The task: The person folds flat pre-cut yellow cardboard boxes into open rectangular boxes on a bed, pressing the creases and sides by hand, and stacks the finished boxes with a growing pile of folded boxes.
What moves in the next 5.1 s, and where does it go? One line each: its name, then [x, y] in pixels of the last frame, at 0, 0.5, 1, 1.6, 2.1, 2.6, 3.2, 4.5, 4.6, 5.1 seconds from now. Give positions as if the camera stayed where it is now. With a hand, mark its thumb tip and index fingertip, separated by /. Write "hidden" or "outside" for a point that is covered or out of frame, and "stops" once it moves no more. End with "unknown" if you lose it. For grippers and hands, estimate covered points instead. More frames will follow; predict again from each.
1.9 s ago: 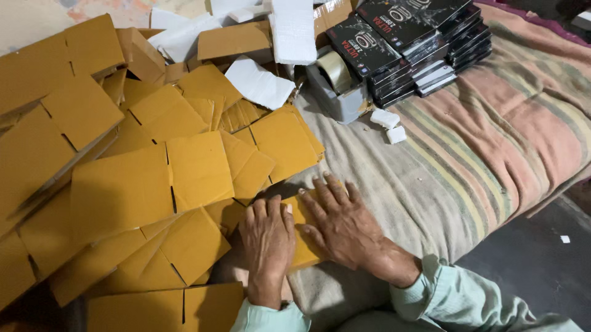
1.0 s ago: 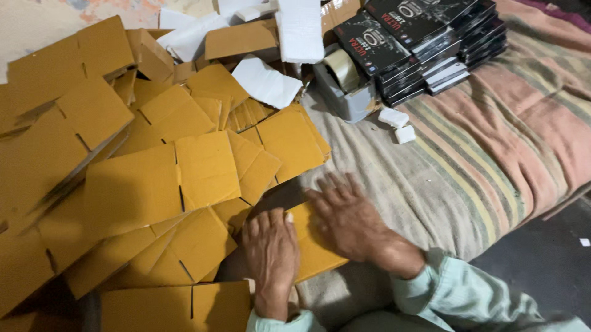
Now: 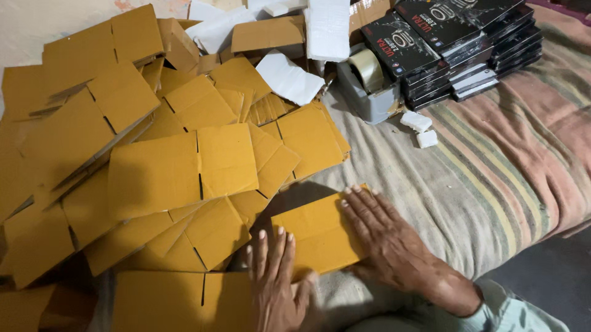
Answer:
yellow cardboard box: [323, 234] [320, 232] [320, 234] [319, 232] [312, 199] [331, 252] [321, 245] [323, 243] stops
left hand: [313, 273]/[288, 234] [306, 280]/[269, 225] [320, 275]/[275, 232] [289, 236]/[266, 220] [299, 242]/[242, 205] [289, 290]/[269, 250] [287, 288]/[269, 240] [307, 248]/[291, 235] [298, 250]/[294, 240] [259, 279]/[264, 234]
right hand: [342, 265]/[341, 197] [369, 235]/[358, 196] [355, 260]/[352, 198] [343, 223]/[371, 178] [383, 199]/[352, 161] [387, 254]/[383, 222] [346, 249]/[322, 211] [344, 244]/[348, 214] [340, 246]/[350, 203] [270, 283]/[265, 237]

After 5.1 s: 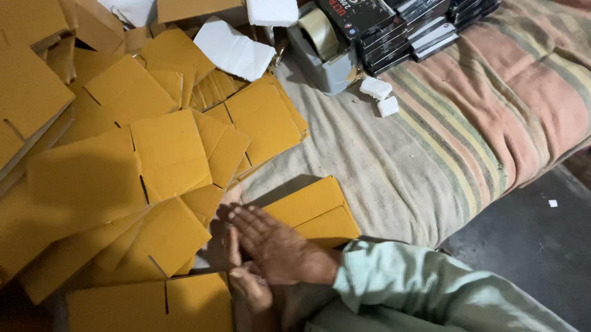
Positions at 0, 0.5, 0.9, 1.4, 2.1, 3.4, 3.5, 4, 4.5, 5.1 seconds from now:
left hand: [230, 273]/[232, 225] [275, 221]/[248, 203] [263, 206]/[258, 211] [264, 208]/[253, 207] [302, 263]/[269, 231] [298, 252]/[283, 220] [304, 257]/[276, 223] [277, 208]/[266, 197] [269, 201]/[264, 205] [257, 204]/[252, 198]
right hand: [245, 271]/[236, 227] [308, 203]/[309, 171] [304, 195]/[308, 180] [300, 196]/[305, 183] [303, 256]/[295, 210] [308, 257]/[296, 213] [313, 256]/[300, 211] [278, 211]/[279, 192] [272, 204]/[276, 192] [295, 193]/[295, 184]

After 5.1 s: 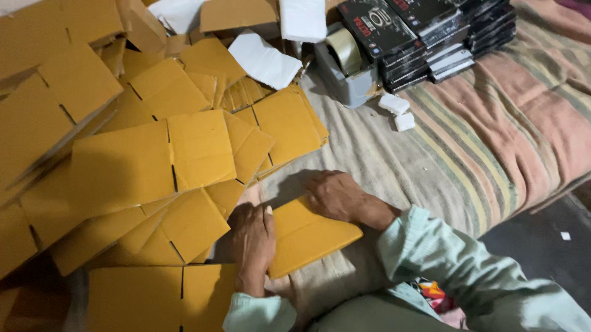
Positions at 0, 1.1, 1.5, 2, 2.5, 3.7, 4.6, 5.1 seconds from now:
yellow cardboard box: [307, 232] [306, 227] [306, 228] [307, 225] [236, 243] hidden hidden hidden
yellow cardboard box: [163, 302] [163, 302] [163, 302] [163, 302] [163, 302] [313, 233] [312, 208] [309, 219]
left hand: [270, 206]/[265, 201] [317, 269]/[290, 223] [313, 262]/[278, 224] [305, 268]/[268, 240] [290, 259]/[279, 241] [250, 260]/[246, 232] [235, 236]/[243, 212] [241, 242]/[241, 204]
right hand: [307, 199]/[308, 190] [318, 265]/[306, 211] [333, 253]/[320, 195] [336, 227]/[348, 182] [294, 264]/[289, 224] [349, 156]/[348, 145] [387, 174]/[366, 143] [339, 185]/[331, 156]

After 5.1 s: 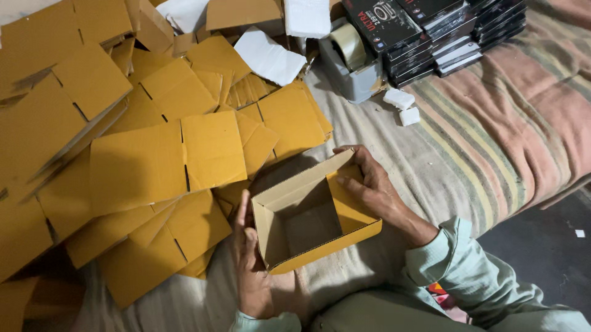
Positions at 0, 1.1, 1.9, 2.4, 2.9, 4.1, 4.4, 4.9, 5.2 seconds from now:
yellow cardboard box: [312, 212] [321, 218] [319, 222] [318, 215] [325, 214] [316, 218] [313, 218] [318, 216] [322, 224]
left hand: [246, 235]/[247, 199] [287, 220]/[259, 195] [280, 220]/[277, 197] [276, 214]/[277, 196] [271, 212]/[272, 196] [288, 210]/[272, 190] [275, 220]/[260, 198] [279, 217]/[261, 200] [286, 230]/[285, 218]
right hand: [343, 180]/[336, 151] [368, 163]/[338, 191] [319, 216]/[324, 172] [314, 218]/[314, 177] [290, 234]/[286, 194] [324, 202]/[328, 165] [329, 194]/[329, 159] [341, 186]/[347, 150] [352, 201]/[359, 176]

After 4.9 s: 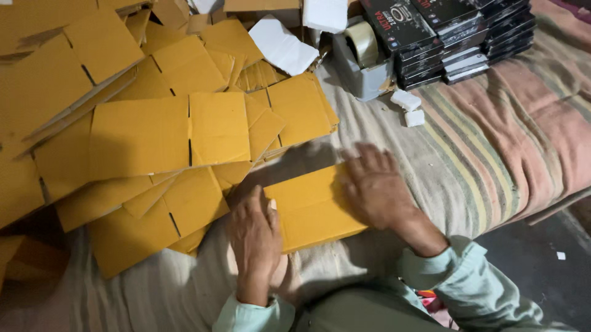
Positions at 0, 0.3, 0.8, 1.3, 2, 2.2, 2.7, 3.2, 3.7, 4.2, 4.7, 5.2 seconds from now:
yellow cardboard box: [316, 207] [320, 214] [306, 180] [317, 202] [311, 197] [314, 198] [319, 200] [315, 205] [313, 205] [313, 204] [313, 206] [310, 212]
left hand: [275, 206]/[258, 188] [282, 219]/[280, 208] [288, 221]/[236, 174] [284, 238]/[267, 213] [289, 213]/[272, 193] [291, 206]/[252, 183] [267, 214]/[267, 189] [258, 228]/[268, 197] [240, 231]/[262, 199] [328, 191]/[317, 164] [293, 195]/[270, 183] [283, 193]/[268, 182]
right hand: [340, 181]/[349, 146] [350, 196]/[358, 174] [344, 204]/[355, 134] [374, 240]/[371, 203] [340, 178]/[342, 152] [334, 178]/[343, 168] [268, 225]/[268, 183] [319, 193]/[335, 157] [289, 210]/[296, 175] [333, 191]/[344, 157] [328, 193]/[334, 162] [314, 186]/[319, 163]

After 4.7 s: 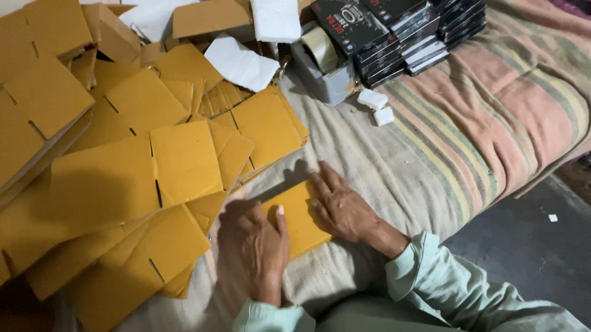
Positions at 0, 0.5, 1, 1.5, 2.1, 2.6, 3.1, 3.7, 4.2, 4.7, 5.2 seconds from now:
left hand: [279, 209]/[255, 200] [269, 209]/[253, 200] [261, 211]/[237, 199] [263, 214]/[243, 201] [275, 198]/[271, 198] [276, 198]/[269, 201] [271, 220]/[249, 202] [277, 214]/[255, 199] [269, 215]/[248, 201] [281, 205]/[275, 204] [287, 215]/[268, 198]
right hand: [314, 201]/[315, 169] [299, 197]/[301, 172] [295, 181]/[299, 147] [298, 185]/[300, 151] [274, 199]/[283, 193] [285, 193]/[298, 189] [312, 184]/[314, 152] [287, 202]/[285, 169] [299, 190]/[299, 159] [286, 201]/[296, 195] [300, 206]/[301, 179]

